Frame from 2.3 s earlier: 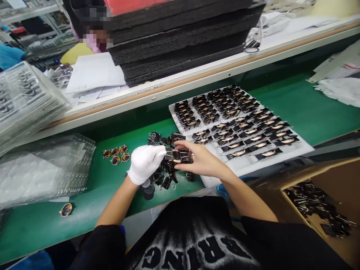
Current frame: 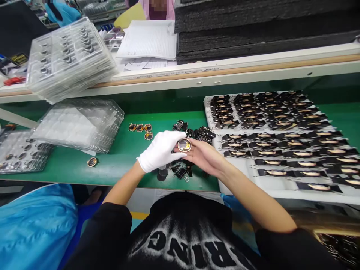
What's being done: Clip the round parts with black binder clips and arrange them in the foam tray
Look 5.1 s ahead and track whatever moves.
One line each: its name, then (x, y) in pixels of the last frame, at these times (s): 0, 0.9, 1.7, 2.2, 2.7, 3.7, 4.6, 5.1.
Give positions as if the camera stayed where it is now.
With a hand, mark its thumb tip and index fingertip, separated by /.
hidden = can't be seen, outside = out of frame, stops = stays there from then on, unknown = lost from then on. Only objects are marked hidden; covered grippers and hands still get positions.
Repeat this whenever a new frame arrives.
gold watch case: (184, 146) (196, 139) (208, 129) (202, 135) (200, 138) (209, 126) (215, 124) (219, 125)
dark round disc: hidden (197, 140) (208, 129) (203, 135) (200, 138) (209, 126) (215, 124) (219, 125)
black binder clip: hidden hidden hidden hidden hidden (200, 133) (205, 130) (217, 135)
left hand: (181, 152)/(181, 135) (191, 144)/(190, 147) (183, 128)/(173, 132) (170, 130)/(165, 135) unknown
right hand: (189, 140)/(181, 141) (198, 134)/(194, 134) (210, 126)/(205, 126) (204, 132)/(199, 132) (203, 137)/(197, 135) (212, 126)/(209, 124) (217, 122)/(214, 121) (220, 121)/(214, 121)

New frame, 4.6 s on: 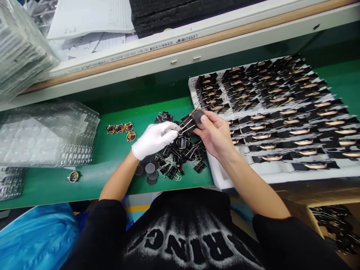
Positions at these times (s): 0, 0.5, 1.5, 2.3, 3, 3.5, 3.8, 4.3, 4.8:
gold watch case: (199, 117) (204, 117) (184, 141) (188, 136) (187, 140) (187, 136) (190, 138) (212, 153) (242, 152)
dark round disc: (199, 117) (204, 117) (184, 139) (188, 135) (187, 139) (187, 136) (190, 138) (212, 154) hidden
black binder clip: (189, 124) (203, 129) hidden hidden hidden hidden (201, 136) (224, 150) hidden
black binder clip: hidden (182, 144) (173, 134) (178, 137) (179, 141) (177, 135) (180, 138) (202, 152) hidden
left hand: (176, 132)/(176, 134) (174, 153)/(178, 146) (173, 140)/(165, 136) (170, 136)/(168, 137) (174, 139)/(170, 140) (172, 123)/(174, 139) (174, 129)/(180, 131) (201, 147)/(196, 156) (230, 158)/(219, 155)
right hand: (201, 116)/(198, 113) (204, 112)/(199, 112) (180, 146)/(175, 143) (182, 140)/(181, 137) (181, 145)/(181, 143) (184, 143)/(186, 126) (196, 143)/(193, 130) (220, 157)/(219, 147) (274, 160)/(283, 152)

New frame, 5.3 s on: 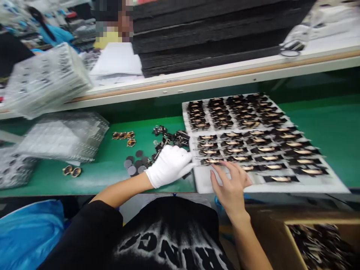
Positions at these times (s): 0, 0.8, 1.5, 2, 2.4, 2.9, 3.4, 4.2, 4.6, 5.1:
gold watch case: (131, 143) (133, 144) (159, 147) (162, 146) (162, 146) (160, 142) (166, 137) (162, 146) (161, 147) (166, 137)
dark round disc: hidden hidden hidden (139, 155) (162, 145) (160, 142) (167, 137) (162, 146) (161, 147) (166, 137)
left hand: (192, 161)/(186, 155) (134, 146)/(130, 141) (147, 152)/(148, 143) (141, 159)/(138, 155) (156, 144)/(161, 146) (157, 145)/(165, 133) (158, 154)/(153, 152) (153, 135)/(153, 134) (156, 136)/(149, 143) (153, 127)/(144, 140)
right hand: (213, 170)/(212, 166) (160, 167)/(152, 163) (165, 138)/(156, 140) (166, 140)/(161, 139) (162, 140)/(158, 140) (159, 142)/(160, 133) (164, 136)/(165, 131) (159, 147)/(158, 141) (158, 150)/(155, 145) (164, 137)/(165, 133)

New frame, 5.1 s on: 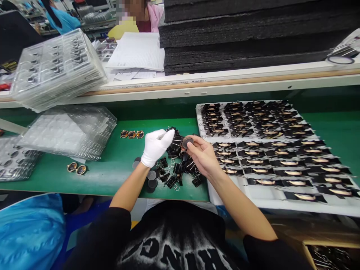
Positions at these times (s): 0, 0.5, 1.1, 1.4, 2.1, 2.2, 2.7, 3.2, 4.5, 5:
gold watch case: (188, 143) (186, 144) (204, 136) (189, 146) (190, 147) (189, 149) (186, 149) (210, 175) (232, 179) hidden
dark round disc: (188, 143) (186, 144) (205, 136) (189, 146) (191, 147) (190, 149) hidden hidden hidden hidden
black binder clip: (178, 141) (178, 143) (201, 143) (188, 154) hidden hidden hidden (222, 176) (245, 181) hidden
black binder clip: hidden hidden (171, 131) (170, 134) (176, 143) (179, 148) (179, 150) (204, 176) (225, 179) hidden
left hand: (173, 131)/(161, 144) (173, 134)/(164, 148) (168, 129)/(160, 136) (164, 132)/(162, 141) (171, 143)/(166, 148) (172, 148)/(165, 152) (176, 151)/(173, 151) (212, 181)/(206, 179) (223, 187)/(215, 174) (125, 161)/(126, 153)
right hand: (187, 143)/(186, 138) (183, 145)/(183, 139) (203, 133)/(203, 132) (186, 144)/(184, 140) (185, 148)/(184, 144) (185, 151)/(183, 145) (183, 154)/(181, 142) (222, 189)/(228, 187) (245, 190)/(244, 186) (195, 174)/(194, 165)

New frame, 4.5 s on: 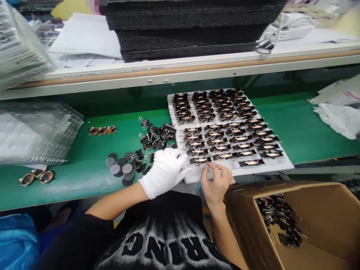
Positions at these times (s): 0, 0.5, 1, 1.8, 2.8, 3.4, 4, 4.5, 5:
gold watch case: (111, 130) (111, 130) (111, 130) (111, 130) (112, 134) (150, 162) (162, 152) (145, 166) (148, 160)
dark round disc: hidden hidden hidden (109, 161) (112, 134) (150, 162) (162, 152) (145, 166) (148, 160)
black binder clip: hidden hidden hidden hidden hidden hidden (150, 128) (138, 155) (141, 158)
left hand: (189, 166)/(183, 157) (96, 160)/(97, 151) (113, 159)/(116, 159) (111, 163)/(110, 156) (114, 138)/(113, 132) (144, 151)/(149, 139) (146, 122)/(143, 129) (139, 155)/(140, 144) (137, 153)/(132, 160)
right hand: (208, 167)/(208, 164) (166, 161)/(165, 152) (162, 160)/(162, 149) (110, 199)/(104, 191) (114, 198)/(108, 190) (146, 159)/(149, 156) (163, 153)/(162, 149) (143, 169)/(142, 164) (147, 159)/(148, 155)

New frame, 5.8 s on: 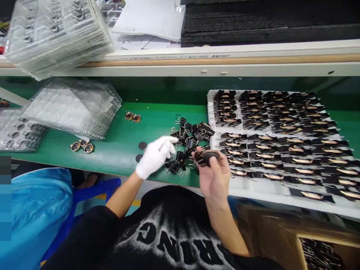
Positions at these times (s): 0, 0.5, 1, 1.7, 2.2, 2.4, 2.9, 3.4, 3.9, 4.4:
gold watch case: (210, 156) (203, 167) (191, 173) (207, 167) (208, 172) (227, 175) (241, 180) (239, 183) stops
dark round disc: (210, 157) (203, 168) (191, 173) hidden hidden hidden hidden hidden hidden hidden
black binder clip: (200, 158) (197, 173) hidden hidden hidden (238, 177) (251, 181) (248, 185) stops
black binder clip: hidden (170, 132) (181, 161) (200, 164) (208, 165) (224, 172) (238, 181) (232, 181) (225, 181) (225, 181)
left hand: (172, 142)/(176, 141) (173, 129)/(167, 135) (181, 162)/(178, 160) (198, 161)/(184, 159) (204, 161)/(203, 161) (220, 169)/(224, 165) (234, 184)/(231, 178) (228, 189)/(226, 178) (145, 147)/(146, 140) (139, 148)/(145, 141)
right hand: (210, 156)/(211, 153) (198, 165)/(196, 161) (184, 172)/(183, 168) (198, 170)/(197, 165) (209, 174)/(204, 164) (225, 185)/(239, 165) (261, 190)/(253, 185) (253, 191)/(256, 181) (175, 169)/(168, 168) (152, 165)/(147, 162)

